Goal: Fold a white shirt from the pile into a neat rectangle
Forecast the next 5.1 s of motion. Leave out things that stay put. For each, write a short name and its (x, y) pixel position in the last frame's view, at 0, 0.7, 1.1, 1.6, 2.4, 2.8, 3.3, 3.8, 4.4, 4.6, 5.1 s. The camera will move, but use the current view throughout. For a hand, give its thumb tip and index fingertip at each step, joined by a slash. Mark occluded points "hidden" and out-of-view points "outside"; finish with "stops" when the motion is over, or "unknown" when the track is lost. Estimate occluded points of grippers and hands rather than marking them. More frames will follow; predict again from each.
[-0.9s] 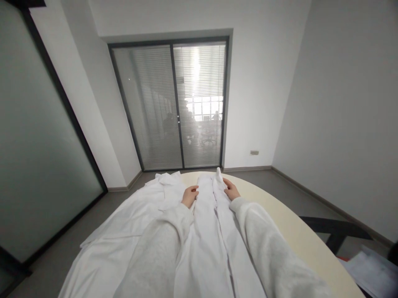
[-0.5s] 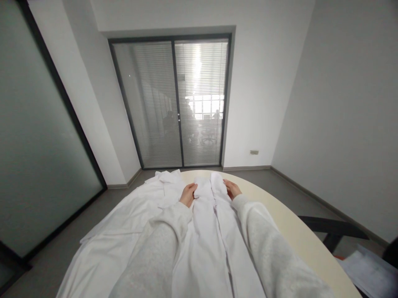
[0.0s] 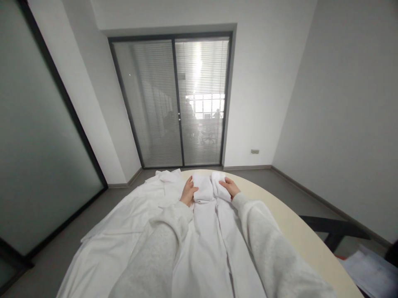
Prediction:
white shirt: (216, 236) (223, 242) (229, 268) (231, 265) (229, 260) (229, 258) (227, 257) (228, 252) (230, 257) (229, 254) (226, 253)
left hand: (200, 188)/(194, 176) (203, 190)/(199, 180) (196, 235)/(207, 229) (204, 212)/(204, 215) (201, 208)/(203, 206) (201, 213)/(203, 200) (200, 212)/(201, 196) (198, 210)/(199, 195) (199, 210)/(201, 197) (200, 208)/(199, 193) (199, 206)/(193, 192)

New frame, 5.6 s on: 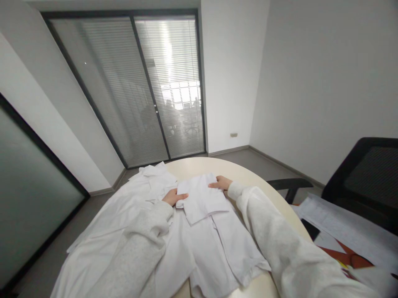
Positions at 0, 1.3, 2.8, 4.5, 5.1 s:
white shirt: (213, 222) (216, 225) (207, 205) (197, 191) (205, 198)
left hand: (188, 196)/(187, 193) (191, 212)/(196, 205) (189, 196)/(189, 186) (189, 198)/(184, 182) (190, 207)/(193, 195)
right hand: (208, 187)/(210, 186) (225, 201)/(218, 199) (209, 177)/(208, 176) (210, 183)/(211, 171) unknown

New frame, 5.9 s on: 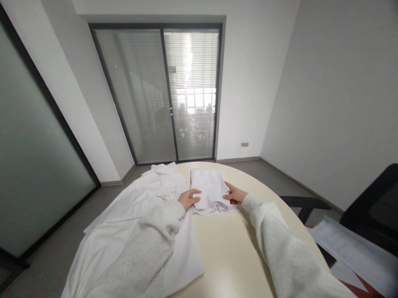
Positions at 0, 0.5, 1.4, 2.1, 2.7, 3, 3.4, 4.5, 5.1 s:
white shirt: (209, 191) (209, 192) (214, 196) (211, 200) (221, 220) (218, 220) (218, 220) (223, 231) (222, 228)
left hand: (199, 200)/(200, 192) (195, 195)/(196, 185) (199, 211)/(206, 211) (202, 205)/(205, 211) (208, 223)/(211, 218) (210, 211)/(214, 205) (205, 203)/(201, 191) (194, 195)/(200, 190) (191, 190)/(197, 186)
right hand: (224, 197)/(225, 181) (226, 191)/(220, 183) (242, 208)/(233, 201) (209, 204)/(207, 192) (218, 192)/(214, 185) (208, 202)/(205, 190) (211, 199)/(211, 187) (221, 196)/(220, 189) (225, 187)/(229, 187)

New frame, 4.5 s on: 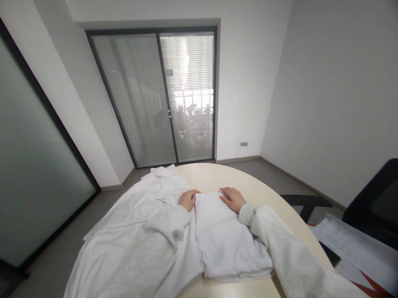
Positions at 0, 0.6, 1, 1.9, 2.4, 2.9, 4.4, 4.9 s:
white shirt: (225, 233) (224, 230) (225, 227) (216, 210) (218, 204) (218, 207) (217, 204) (213, 207)
left hand: (194, 198)/(201, 192) (191, 192)/(197, 188) (199, 192)/(196, 186) (199, 194)/(194, 185) (201, 198)/(196, 182) (197, 192)/(196, 191) (189, 193)/(196, 192) (211, 213)/(212, 200)
right hand: (221, 197)/(220, 190) (226, 188)/(229, 188) (227, 189)/(226, 186) (227, 191)/(224, 184) (229, 193)/(225, 182) (230, 190)/(228, 185) (232, 183)/(229, 183) (210, 206)/(206, 194)

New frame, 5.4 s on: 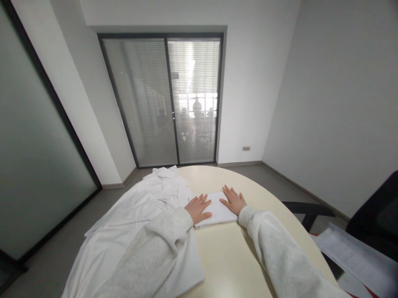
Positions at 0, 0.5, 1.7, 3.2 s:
white shirt: (216, 209) (216, 208) (217, 200) (258, 192)
left hand: (210, 214)/(211, 201) (201, 203)/(197, 194) (196, 201)/(198, 195) (197, 202)/(199, 199)
right hand: (221, 199)/(224, 188) (227, 193)/(229, 191) (211, 216)/(205, 201) (246, 195)/(244, 189)

